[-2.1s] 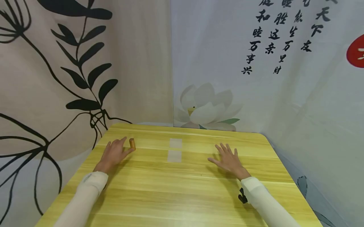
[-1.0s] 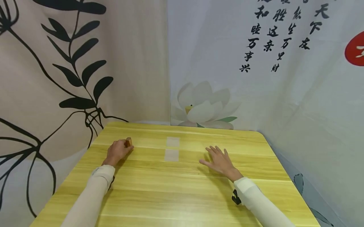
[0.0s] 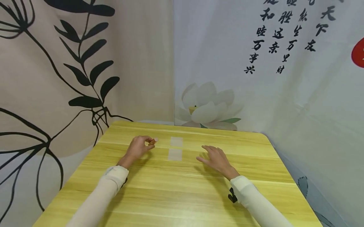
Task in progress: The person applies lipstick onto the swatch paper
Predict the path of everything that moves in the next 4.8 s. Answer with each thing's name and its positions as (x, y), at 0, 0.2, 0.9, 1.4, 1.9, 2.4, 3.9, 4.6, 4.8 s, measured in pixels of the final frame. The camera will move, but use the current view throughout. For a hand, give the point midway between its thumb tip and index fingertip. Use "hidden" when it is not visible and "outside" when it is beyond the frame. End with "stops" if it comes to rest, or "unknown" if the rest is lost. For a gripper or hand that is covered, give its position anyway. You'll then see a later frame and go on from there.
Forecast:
lipstick tube: (151, 144) (157, 143) (175, 147) (177, 149) (177, 150) (178, 150) (176, 151) (173, 151) (173, 151)
orange-gold lipstick cap: (154, 141) (162, 140) (182, 145) (184, 148) (185, 148) (186, 149) (187, 146) (207, 144) (209, 146)
left hand: (151, 144) (157, 144) (175, 148) (178, 151) (178, 152) (178, 153) (172, 155) (170, 155) (169, 155)
right hand: (196, 152) (193, 151) (184, 147) (181, 150) (181, 150) (182, 150) (184, 146) (202, 144) (204, 147)

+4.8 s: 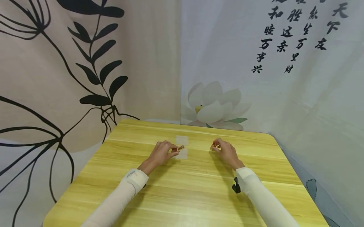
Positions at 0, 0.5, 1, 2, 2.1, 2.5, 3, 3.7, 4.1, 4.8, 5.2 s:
lipstick tube: (179, 149) (178, 149) (178, 148) (185, 144) stops
left hand: (175, 153) (174, 153) (175, 152) (184, 145) (185, 146) (185, 148) (186, 147) (186, 149) stops
right hand: (209, 146) (208, 149) (208, 150) (184, 142) (185, 142) (185, 142) (185, 142) (185, 143) stops

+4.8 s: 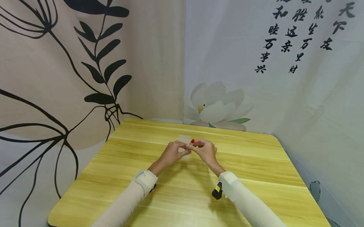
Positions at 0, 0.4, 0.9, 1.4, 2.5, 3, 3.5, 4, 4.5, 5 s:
lipstick tube: (189, 146) (190, 145) (181, 135) (176, 133) (180, 135) (180, 137) (181, 139) (179, 142) (180, 142) (177, 139)
left hand: (188, 150) (187, 150) (178, 139) (171, 135) (176, 136) (177, 137) (177, 140) (176, 142) (175, 142) (173, 140)
right hand: (187, 145) (186, 145) (187, 137) (187, 138) (185, 142) stops

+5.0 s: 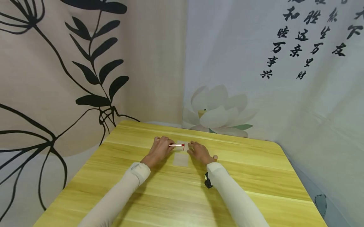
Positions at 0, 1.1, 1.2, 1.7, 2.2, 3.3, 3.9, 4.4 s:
lipstick tube: (176, 145) (175, 149) (175, 151) (176, 153) (177, 155) (176, 160) (176, 163) (177, 159)
left hand: (172, 146) (169, 151) (169, 152) (171, 154) (172, 155) (169, 161) (170, 164) (170, 161)
right hand: (184, 149) (183, 154) (183, 156) (183, 162) (183, 163) stops

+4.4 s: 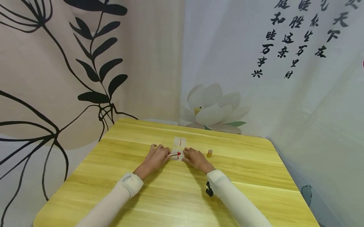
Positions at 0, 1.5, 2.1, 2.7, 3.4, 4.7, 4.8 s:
lipstick tube: (174, 154) (180, 147) (181, 148) (184, 148) (183, 149) stops
left hand: (167, 156) (176, 149) (177, 150) (180, 150) (179, 151) stops
right hand: (182, 159) (178, 145) (179, 146) stops

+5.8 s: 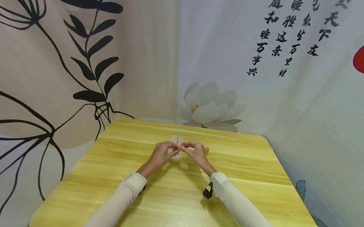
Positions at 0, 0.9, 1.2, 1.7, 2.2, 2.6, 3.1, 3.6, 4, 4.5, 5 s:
orange-gold lipstick cap: (207, 151) (207, 151) (207, 151) (207, 151) (207, 151) (207, 151) (207, 150) (202, 148) (191, 142) (184, 145) (183, 147)
right hand: (177, 147) (178, 148) (177, 148) (177, 149) (179, 148) (195, 144) (202, 150) (199, 147) (189, 141) (183, 143) (181, 146)

